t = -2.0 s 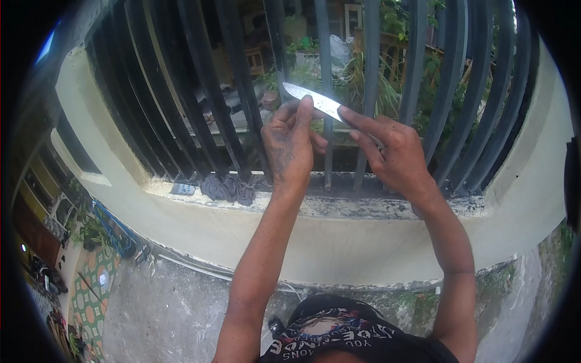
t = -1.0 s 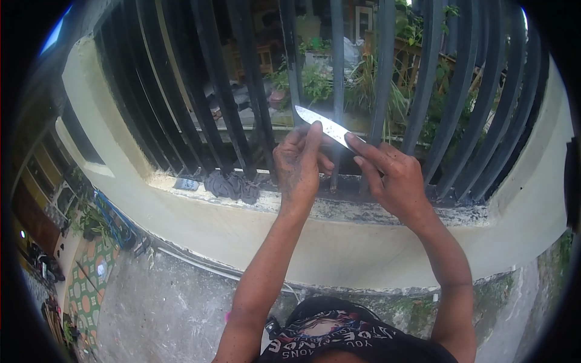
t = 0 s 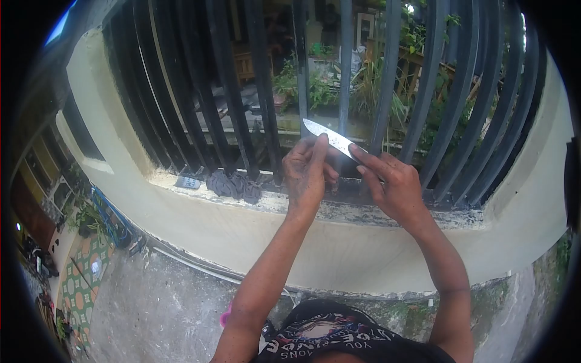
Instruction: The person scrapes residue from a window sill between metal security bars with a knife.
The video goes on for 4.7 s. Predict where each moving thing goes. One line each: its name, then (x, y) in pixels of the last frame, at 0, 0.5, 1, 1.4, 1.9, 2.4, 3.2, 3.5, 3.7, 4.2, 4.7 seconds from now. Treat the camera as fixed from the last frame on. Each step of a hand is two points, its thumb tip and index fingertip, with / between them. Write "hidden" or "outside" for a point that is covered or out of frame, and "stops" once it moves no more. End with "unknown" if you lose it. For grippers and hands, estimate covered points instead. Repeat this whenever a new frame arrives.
steel knife: (350, 148) (348, 132) (350, 97) (352, 58) (353, 88) (342, 123) (345, 111) (350, 71) (349, 48) (354, 60) (358, 58)
left hand: (325, 132)/(329, 136) (322, 119)/(325, 124) (323, 82)/(327, 89) (324, 41)/(328, 49) (325, 70)/(331, 81) (315, 107)/(321, 115) (318, 96)/(324, 106) (318, 53)/(323, 61) (319, 32)/(324, 42) (325, 42)/(329, 50) (329, 40)/(331, 48)
right hand: (363, 168)/(353, 143) (364, 157)/(352, 131) (365, 123)/(353, 97) (369, 84)/(357, 60) (369, 113)/(358, 87) (362, 148)/(348, 122) (366, 137)/(349, 111) (372, 96)/(354, 71) (372, 71)/(356, 49) (377, 82)/(361, 62) (378, 80)/(365, 60)

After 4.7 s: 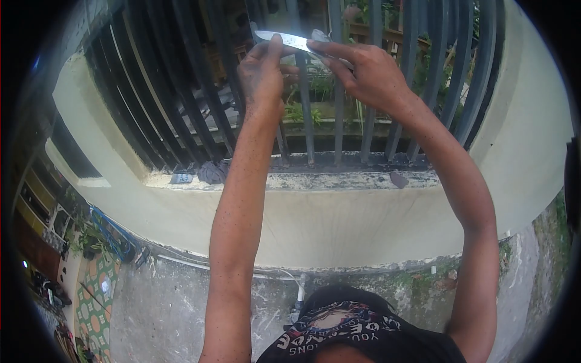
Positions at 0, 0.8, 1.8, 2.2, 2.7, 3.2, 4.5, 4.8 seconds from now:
steel knife: (306, 44) (299, 32) (299, 21) (302, 38) (305, 32) (297, 4) stops
left hand: (279, 34)/(283, 40) (269, 26)/(276, 34) (266, 12)/(273, 19) (271, 29)/(279, 36) (276, 22)/(281, 29) (266, 1)/(273, 8) outside outside
right hand: (326, 59)/(312, 45) (322, 47)/(309, 35) (324, 30)/(314, 21) (324, 48)/(313, 38) (325, 43)/(313, 33) (319, 20)/(308, 9) (319, 10)/outside (321, 10)/(313, 1)

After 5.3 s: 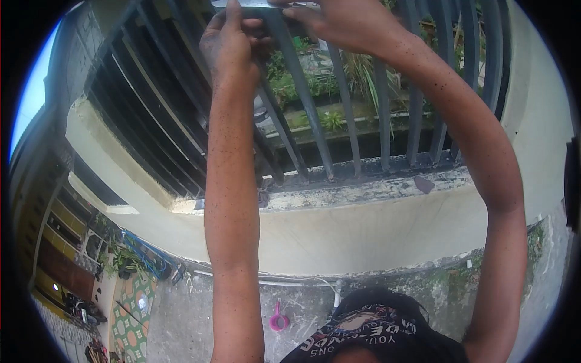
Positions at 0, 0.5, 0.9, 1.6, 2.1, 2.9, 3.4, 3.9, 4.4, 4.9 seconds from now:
steel knife: (268, 3) (269, 4) (274, 7) (272, 6) (273, 11) (273, 9) (277, 19) (273, 18) (282, 23) (283, 25)
left hand: (232, 5)/(237, 11) (233, 8)/(241, 13) (235, 6)/(242, 11) (238, 4)/(246, 8) (240, 16)/(251, 21) (242, 13)/(255, 18) (240, 18)/(253, 23) (238, 22)/(257, 27) (248, 25)/(264, 31) (249, 26)/(264, 34)
right hand: (297, 12)/(287, 3) (298, 14)/(289, 5) (297, 11)/(292, 4) (297, 10)/(289, 3) (303, 22)/(291, 13) (301, 24)/(290, 12) (309, 30)/(299, 22) (298, 26)/(282, 16) (308, 33)/(292, 23) (308, 35)/(291, 24)

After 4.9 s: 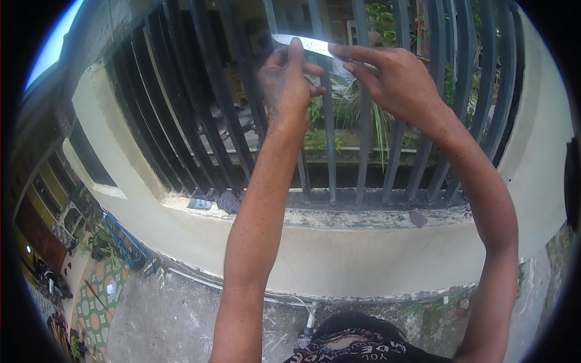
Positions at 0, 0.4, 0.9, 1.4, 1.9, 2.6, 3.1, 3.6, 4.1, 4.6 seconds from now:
steel knife: (329, 49) (327, 47) (328, 53) (324, 47) (330, 71) (329, 67) (319, 39) (321, 12) (318, 5) outside
left hand: (298, 41)/(307, 51) (297, 41)/(306, 50) (297, 43)/(306, 51) (295, 41)/(306, 49) (299, 59)/(311, 65) (294, 49)/(308, 54) (289, 30)/(302, 36) (277, 1)/(291, 7) outside/(289, 2) outside
right hand: (349, 64)/(336, 50) (348, 69)/(334, 52) (349, 71)/(333, 50) (348, 67)/(331, 48) (350, 84)/(334, 66) (345, 76)/(331, 57) (339, 52)/(326, 33) (333, 16)/(325, 4) (335, 16)/(326, 5) outside

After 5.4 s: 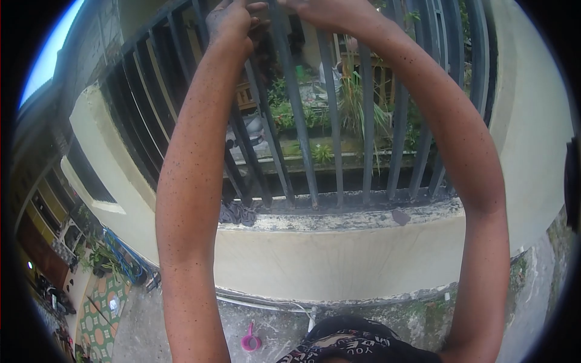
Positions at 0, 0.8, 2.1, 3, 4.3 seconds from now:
steel knife: hidden (277, 9) (299, 52) hidden hidden
left hand: outside (243, 5)/(250, 10) (236, 64)/(240, 71) outside/(243, 3) outside/(241, 7)
right hand: (289, 2)/outside (291, 13)/(287, 6) (308, 67)/(303, 49) outside outside

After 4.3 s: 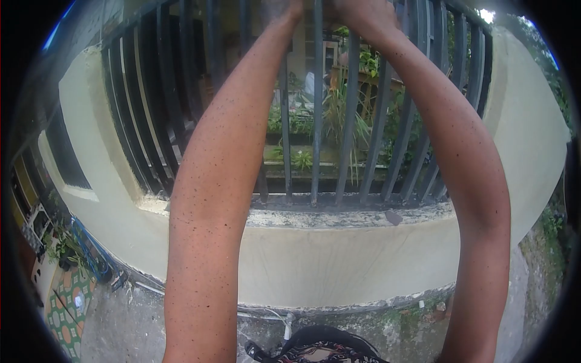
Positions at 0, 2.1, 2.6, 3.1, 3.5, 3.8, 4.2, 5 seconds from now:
steel knife: hidden hidden hidden (323, 2) (318, 5) (321, 28) (328, 11) hidden

